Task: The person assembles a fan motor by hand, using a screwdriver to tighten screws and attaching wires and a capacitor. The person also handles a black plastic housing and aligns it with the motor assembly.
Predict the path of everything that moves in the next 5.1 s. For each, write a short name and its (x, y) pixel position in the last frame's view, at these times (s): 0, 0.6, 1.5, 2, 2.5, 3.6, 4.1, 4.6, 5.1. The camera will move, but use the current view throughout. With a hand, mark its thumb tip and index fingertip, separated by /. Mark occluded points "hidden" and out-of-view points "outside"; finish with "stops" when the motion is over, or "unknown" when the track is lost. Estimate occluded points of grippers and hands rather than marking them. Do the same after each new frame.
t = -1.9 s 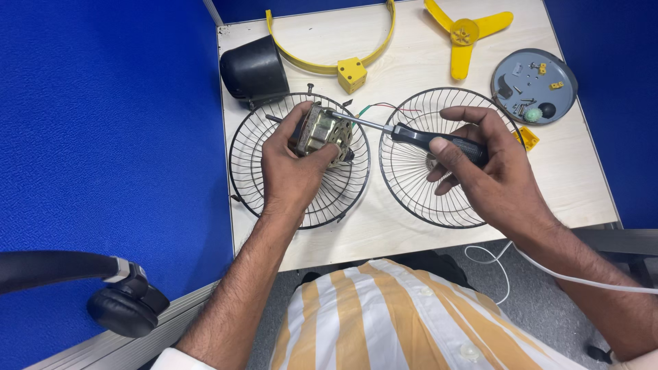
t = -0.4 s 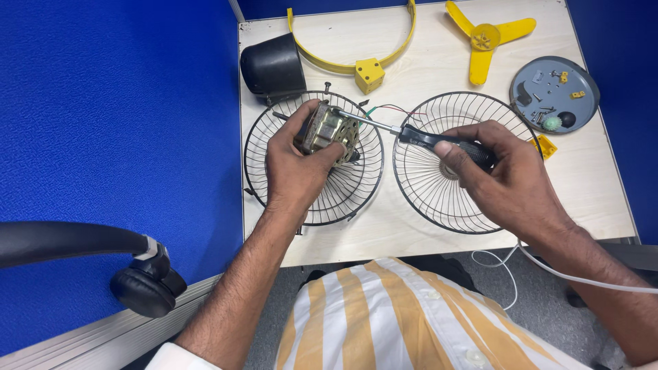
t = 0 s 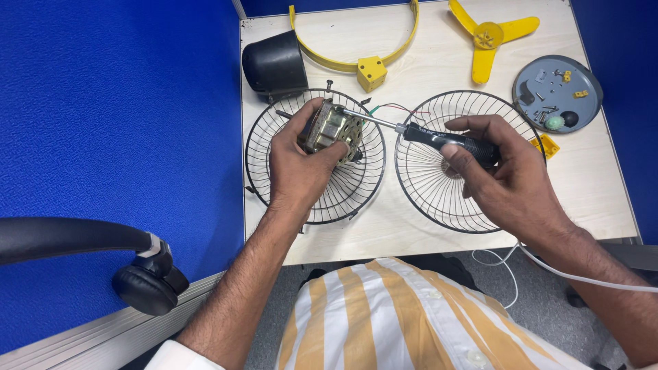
left hand: (344, 148)/(318, 103) (348, 150)/(322, 103) (349, 147)/(322, 102) (349, 147)/(324, 99) (349, 147)/(325, 99) (351, 147)/(328, 100) stops
right hand: (452, 156)/(454, 134) (458, 145)/(460, 124) (459, 147)/(466, 120) (456, 156)/(470, 132) (457, 150)/(460, 149) (459, 156)/(461, 146) (459, 152)/(457, 154) (453, 157)/(456, 150) (454, 156)/(451, 151)

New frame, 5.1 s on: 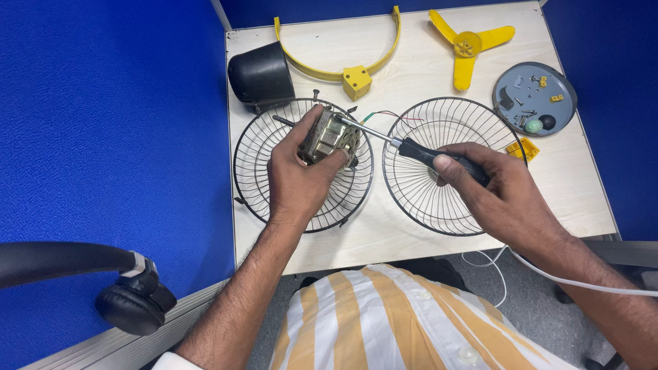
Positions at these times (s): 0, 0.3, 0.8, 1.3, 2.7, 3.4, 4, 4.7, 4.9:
metal fan motor with wires: (332, 138) (336, 136) (338, 135) (345, 132) (380, 112) (383, 105) (377, 104) (381, 87) (380, 90)
black-handled screwdriver: (412, 150) (420, 151) (422, 154) (437, 143) (542, 150) (575, 146) (555, 148) (572, 141) (576, 144)
left hand: (343, 156)/(319, 110) (347, 154)/(323, 105) (350, 155)/(328, 102) (355, 152)/(336, 97) (387, 140)/(376, 80) (387, 133)/(381, 68) (386, 134)/(373, 71) (389, 121)/(358, 49) (386, 125)/(361, 54)
right hand: (442, 165)/(438, 160) (432, 176)/(441, 164) (446, 166)/(434, 174) (439, 168)/(445, 156) (456, 165)/(467, 167) (482, 142)/(457, 169) (475, 139)/(447, 168) (487, 122)/(463, 159) (490, 122)/(463, 160)

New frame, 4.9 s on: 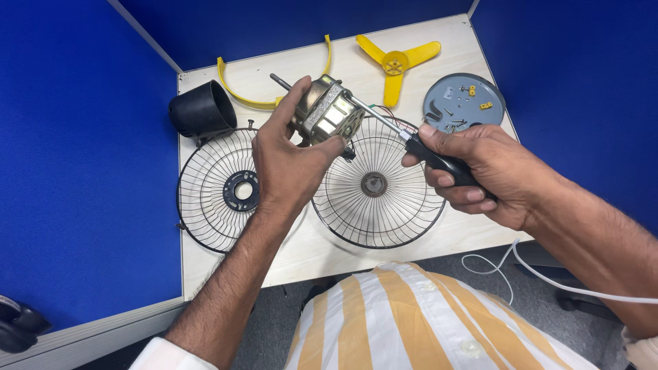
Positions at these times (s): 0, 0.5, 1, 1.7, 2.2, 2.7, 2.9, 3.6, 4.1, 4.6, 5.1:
metal fan motor with wires: (328, 111) (315, 113) (317, 134) (335, 143) (338, 148) (325, 159) (324, 162) (322, 148) stops
black-handled screwdriver: (416, 146) (415, 152) (504, 155) (500, 165) (479, 191) stops
long silver screw: hidden hidden hidden hidden hidden hidden hidden hidden hidden (448, 121) (505, 106)
left hand: (338, 142)/(304, 81) (329, 140)/(284, 92) (325, 148)/(295, 126) (337, 150)/(310, 146) (338, 155)/(314, 154) (325, 166)/(299, 163) (326, 170)/(297, 166) (303, 161)/(316, 154) (302, 161)/(314, 155) (305, 162)/(317, 156) (309, 164)/(316, 153)
right hand: (427, 128)/(412, 164) (423, 138)/(411, 171) (478, 166)/(481, 170) (477, 179)/(494, 183) (480, 172)/(501, 180) (468, 147)/(470, 144) (449, 143)/(454, 137) (447, 145)/(455, 138) (455, 144)/(457, 130) (451, 135)/(453, 129) (515, 107)/(512, 111)

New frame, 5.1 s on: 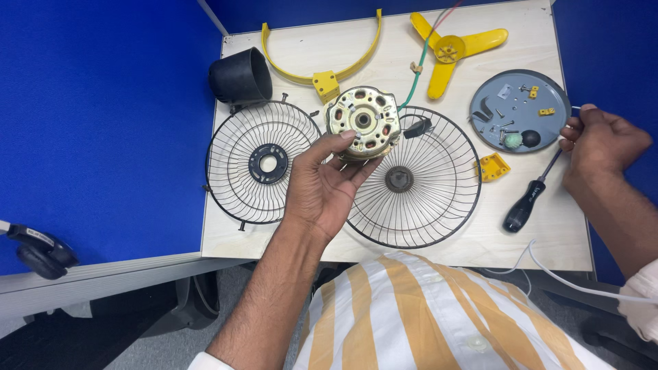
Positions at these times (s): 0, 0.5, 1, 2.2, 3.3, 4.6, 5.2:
metal fan motor with wires: (363, 122) (377, 126) (379, 133) (383, 140) (389, 152) (382, 146) (385, 147)
long silver screw: (576, 108) (480, 111) (408, 108) (410, 115) hidden hidden hidden
left hand: (344, 139)/(353, 129) (365, 153)/(361, 119) (365, 170)/(357, 118) (365, 177)/(362, 124) (409, 147)/(381, 135) (411, 164)/(365, 107) (415, 169)/(376, 118)
right hand: (588, 111)/(584, 115) (493, 115)/(489, 119) (424, 116)/(420, 110) (434, 116)/(432, 121) (409, 177)/(423, 141) (526, 137)/(522, 124) (537, 120)/(543, 116)

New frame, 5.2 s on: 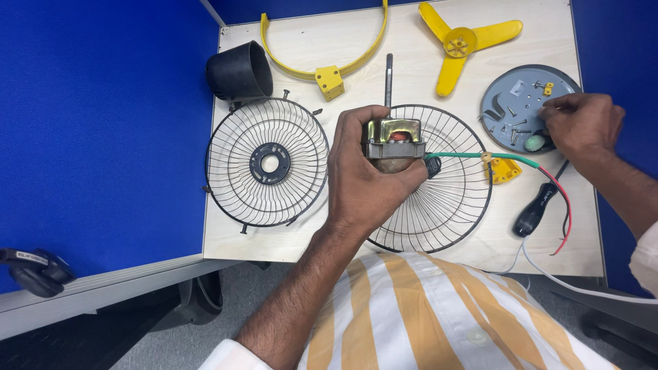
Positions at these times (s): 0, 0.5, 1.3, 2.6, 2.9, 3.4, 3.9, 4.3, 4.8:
metal fan motor with wires: (394, 144) (396, 143) (398, 142) (421, 122) (429, 116) stops
small metal nut: hidden hidden hidden (466, 106) (470, 103) (465, 116) (468, 121) stops
left hand: (425, 166)/(385, 113) (427, 166)/(388, 111) (428, 168)/(392, 112) (447, 148)/(415, 90) (452, 147)/(423, 85) (451, 141)/(424, 88) (451, 147)/(428, 91) stops
right hand: (544, 114)/(551, 109) (528, 112)/(536, 108) (520, 110)/(530, 109) (483, 116)/(475, 103) (481, 115)/(472, 104) (480, 126)/(474, 116) (480, 123)/(474, 118) (489, 115)/(476, 121) (491, 121)/(478, 121)

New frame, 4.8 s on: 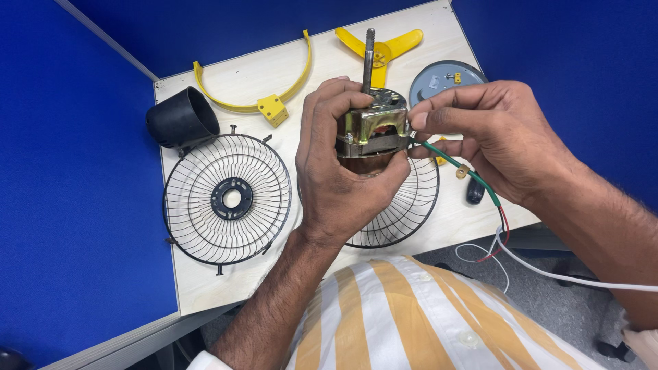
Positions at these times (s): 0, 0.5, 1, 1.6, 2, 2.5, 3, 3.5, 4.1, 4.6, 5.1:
metal fan motor with wires: (372, 127) (371, 132) (370, 130) (376, 129) (374, 131) (374, 130) (371, 129) (325, 144) (312, 170) (321, 179) (322, 183)
wire fan grille with solid grey hub: (366, 185) (366, 185) (366, 185) (366, 185) (366, 185) (366, 185) (366, 185) (366, 185) (366, 185) (342, 156) (328, 139)
left hand: (399, 151)/(364, 105) (398, 154)/(362, 107) (396, 151)/(362, 105) (399, 154)/(365, 105) (398, 155)/(365, 108) (398, 154)/(366, 107) (395, 155)/(363, 107) (356, 162)/(315, 125) (339, 180)/(299, 152) (346, 190)/(307, 159) (346, 192)/(310, 162)
right hand: (426, 118)/(415, 121) (420, 120)/(414, 119) (419, 127)/(411, 119) (421, 125)/(412, 120) (418, 130)/(414, 127) (430, 128)/(418, 125) (423, 129)/(414, 124) (485, 116)/(477, 116) (452, 156)/(448, 152) (421, 147)/(421, 142) (417, 182)/(418, 173)

